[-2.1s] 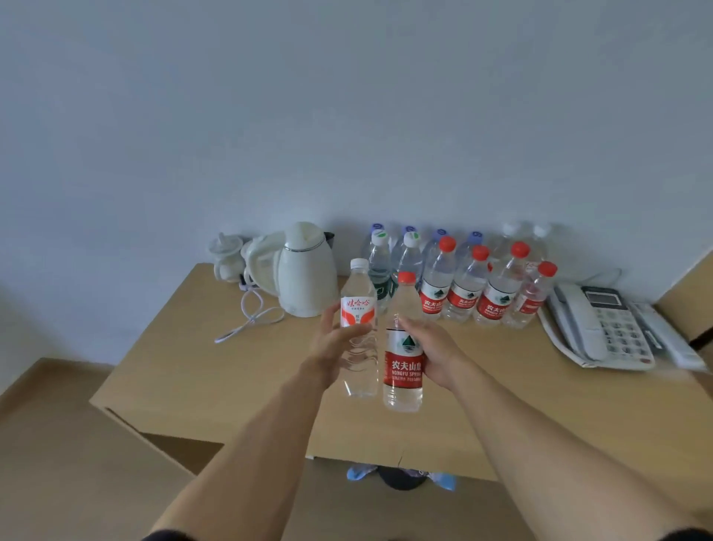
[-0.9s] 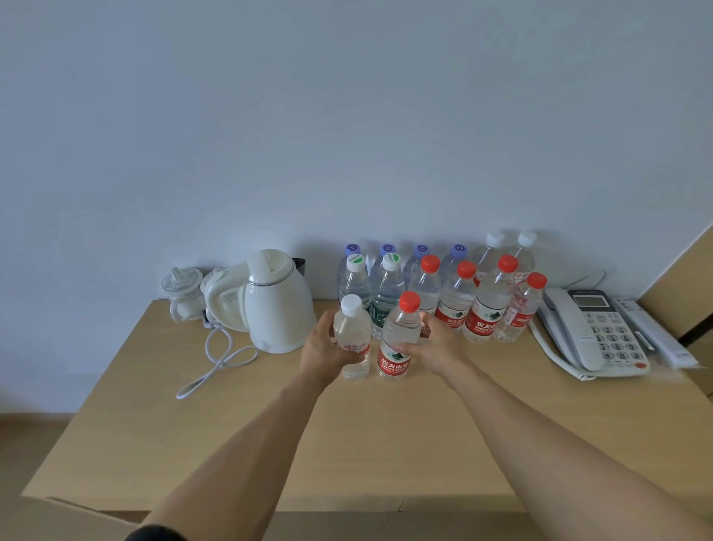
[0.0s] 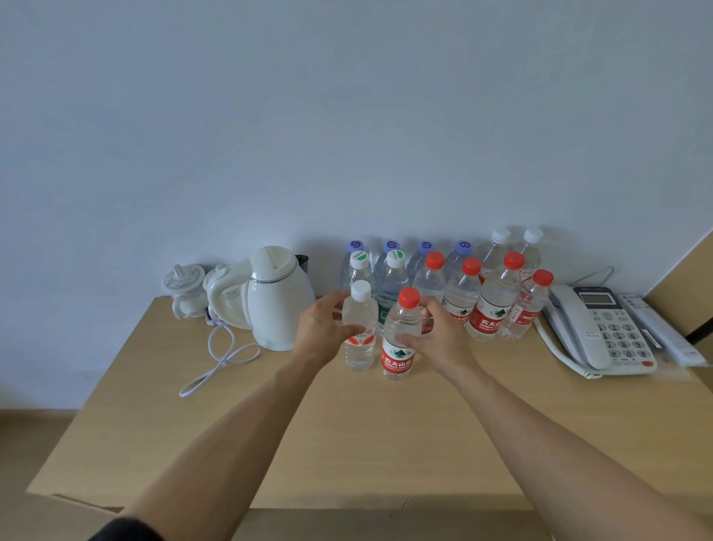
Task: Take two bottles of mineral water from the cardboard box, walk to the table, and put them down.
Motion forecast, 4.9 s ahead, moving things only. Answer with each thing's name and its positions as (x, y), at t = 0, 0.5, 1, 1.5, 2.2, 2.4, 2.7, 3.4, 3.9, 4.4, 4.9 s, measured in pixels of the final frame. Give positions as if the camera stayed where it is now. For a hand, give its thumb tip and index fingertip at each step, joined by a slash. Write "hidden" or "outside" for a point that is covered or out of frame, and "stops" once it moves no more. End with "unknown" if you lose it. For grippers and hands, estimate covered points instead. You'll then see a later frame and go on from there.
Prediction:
left hand: (360, 335)/(354, 301) (363, 330)/(353, 294) (363, 329)/(354, 294) (360, 311)/(351, 288) (358, 311)/(353, 290) (358, 311)/(351, 291) (359, 310)/(351, 291) (360, 311)/(352, 290) (324, 276)/(327, 264) (438, 223)/(434, 207) (693, 329)/(682, 308)
right hand: (395, 339)/(411, 308) (396, 330)/(411, 302) (399, 325)/(409, 293) (395, 314)/(409, 295) (395, 315)/(409, 294) (394, 315)/(409, 296) (394, 314)/(409, 293) (395, 316)/(409, 295) (411, 310)/(411, 287) (491, 267)/(500, 254) outside

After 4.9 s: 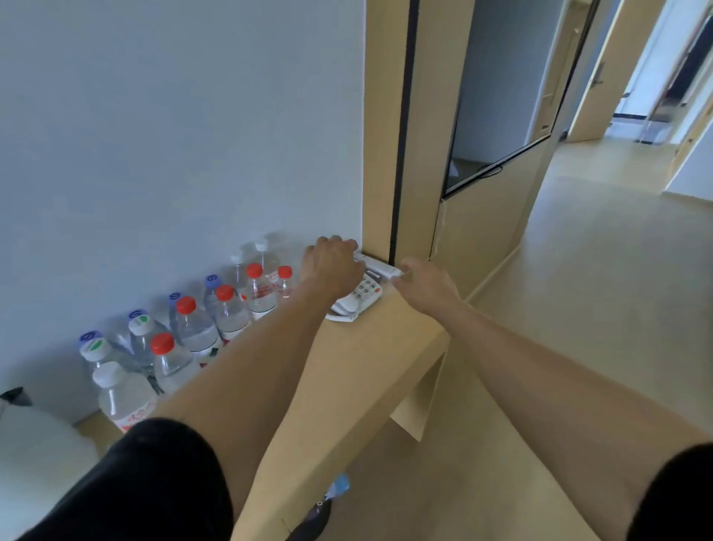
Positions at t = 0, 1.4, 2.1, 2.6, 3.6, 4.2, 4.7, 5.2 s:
left hand: (356, 259)/(351, 250) (685, 236)/(679, 230) outside/(710, 198) outside outside outside outside outside
right hand: (394, 275)/(401, 267) outside outside outside outside outside outside outside

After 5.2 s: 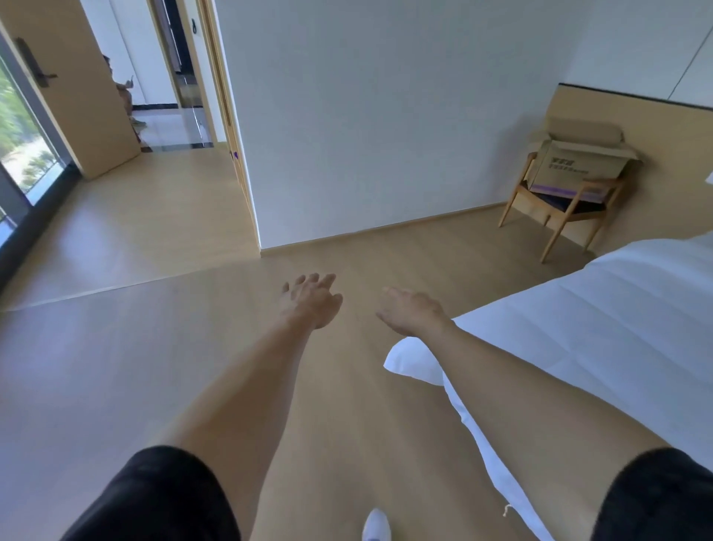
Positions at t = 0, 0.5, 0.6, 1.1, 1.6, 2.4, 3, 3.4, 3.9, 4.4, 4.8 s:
left hand: (336, 291)/(331, 272) (339, 213)/(335, 204) (344, 204)/(340, 197) (369, 177)/(369, 174) (402, 159)/(406, 157) (486, 147)/(488, 147) (529, 143)/(533, 143) (548, 138)/(553, 138) (576, 134)/(579, 133) (593, 128)/(593, 125) (600, 130)/(599, 128)
right hand: (379, 309)/(385, 290) (370, 228)/(377, 220) (372, 220)/(379, 213) (396, 190)/(404, 188) (420, 168)/(433, 168) (502, 160)/(513, 161) (550, 150)/(563, 151) (563, 141)/(575, 142) (586, 138)/(593, 140) (602, 134)/(608, 135) (610, 131)/(615, 131)

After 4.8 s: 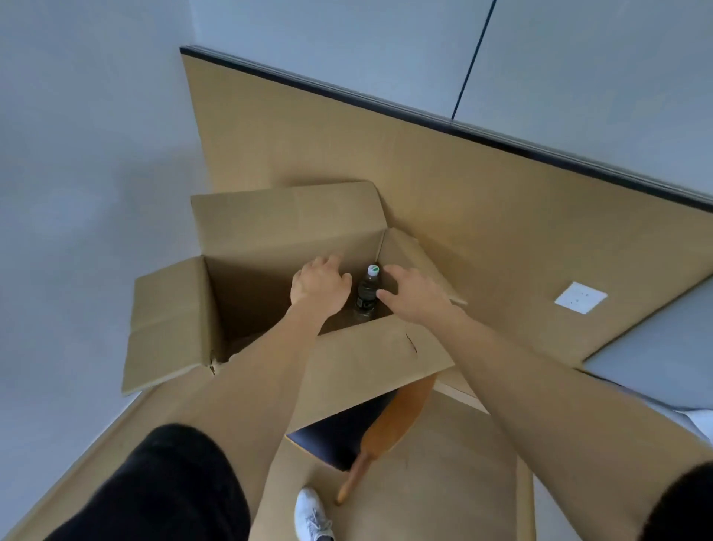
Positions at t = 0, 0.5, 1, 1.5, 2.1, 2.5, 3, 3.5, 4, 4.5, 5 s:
red-capped Nongfu Spring water bottle: hidden hidden (277, 360) (284, 358) (301, 334) (307, 317) (302, 324) (305, 315) (307, 280) (301, 248) (296, 247)
white-capped Wahaha water bottle: hidden (393, 323) (393, 323) (390, 324) (377, 316) (343, 310) (340, 316) (339, 313) (345, 285) (344, 245) (345, 244)
left hand: (345, 273)/(338, 254) (327, 269)/(319, 256) (285, 299)/(273, 289) (278, 366)/(267, 362) (287, 328)/(282, 323) (300, 315)/(295, 313) (300, 346)/(291, 321) (309, 330)/(297, 316) (314, 273)/(304, 276) (304, 229)/(302, 245) (303, 238)/(293, 242)
right hand: (380, 289)/(386, 267) (371, 273)/(375, 259) (363, 300)/(358, 284) (382, 314)/(368, 312) (374, 305)/(367, 308) (343, 312)/(340, 309) (349, 331)/(332, 309) (345, 325)/(334, 308) (347, 289)/(335, 278) (343, 224)/(330, 238) (349, 218)/(330, 236)

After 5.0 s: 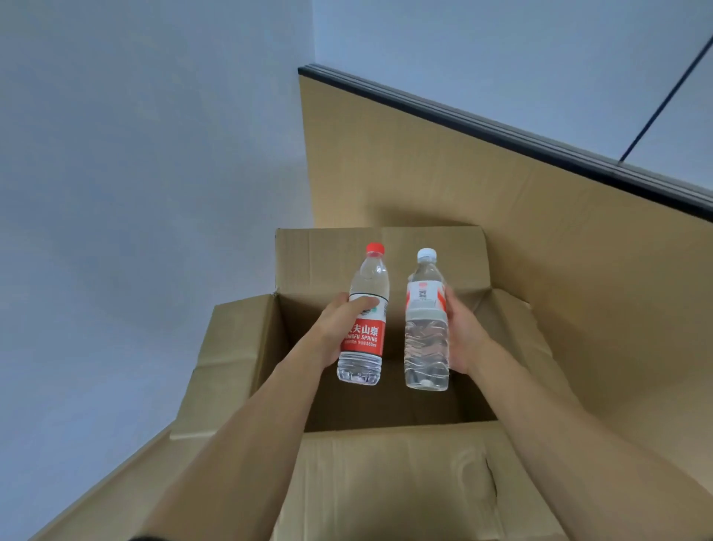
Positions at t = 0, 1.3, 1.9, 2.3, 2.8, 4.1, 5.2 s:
red-capped Nongfu Spring water bottle: (365, 317) (269, 459) outside hidden hidden hidden hidden
white-capped Wahaha water bottle: (427, 321) (356, 412) outside hidden hidden hidden hidden
left hand: (376, 304)/(367, 302) (259, 432)/(257, 427) outside unknown
right hand: (439, 284)/(411, 301) (325, 385)/(305, 390) outside unknown

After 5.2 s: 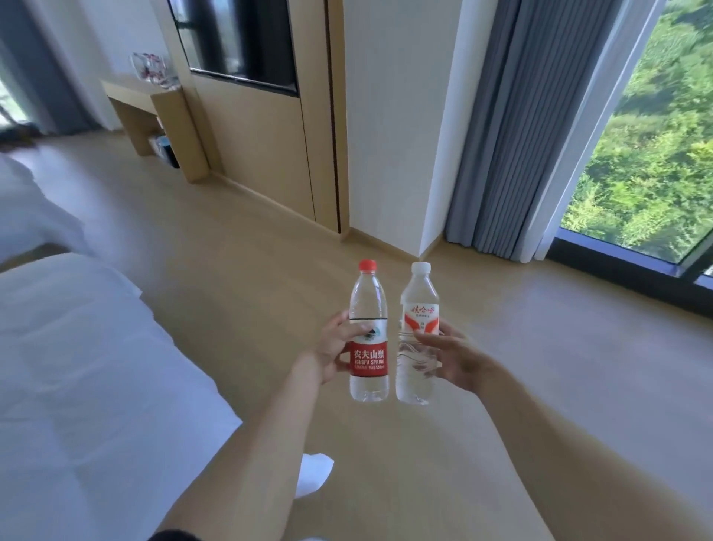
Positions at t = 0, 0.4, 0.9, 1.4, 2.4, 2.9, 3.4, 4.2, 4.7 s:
red-capped Nongfu Spring water bottle: (369, 332) (343, 272) (288, 209) (250, 183) (207, 140) (179, 125) (153, 111) (127, 100) (112, 94)
white-capped Wahaha water bottle: (418, 335) (382, 273) (313, 209) (271, 186) (223, 135) (192, 121) (167, 108) (138, 95) (123, 90)
left hand: (373, 328)/(370, 315) (350, 265)/(343, 257) (292, 203)/(289, 200) (254, 176)/(248, 177) (209, 135)/(203, 135) (179, 119)/(176, 122) (154, 103)/(146, 109) (127, 93)/(121, 98) (112, 87)/(108, 92)
right hand: (412, 341)/(409, 326) (377, 275)/(375, 271) (311, 208)/(311, 211) (271, 186)/(267, 187) (218, 134)/(218, 138) (189, 120)/(188, 124) (164, 104)/(163, 111) (134, 93)/(135, 97) (119, 87)/(120, 92)

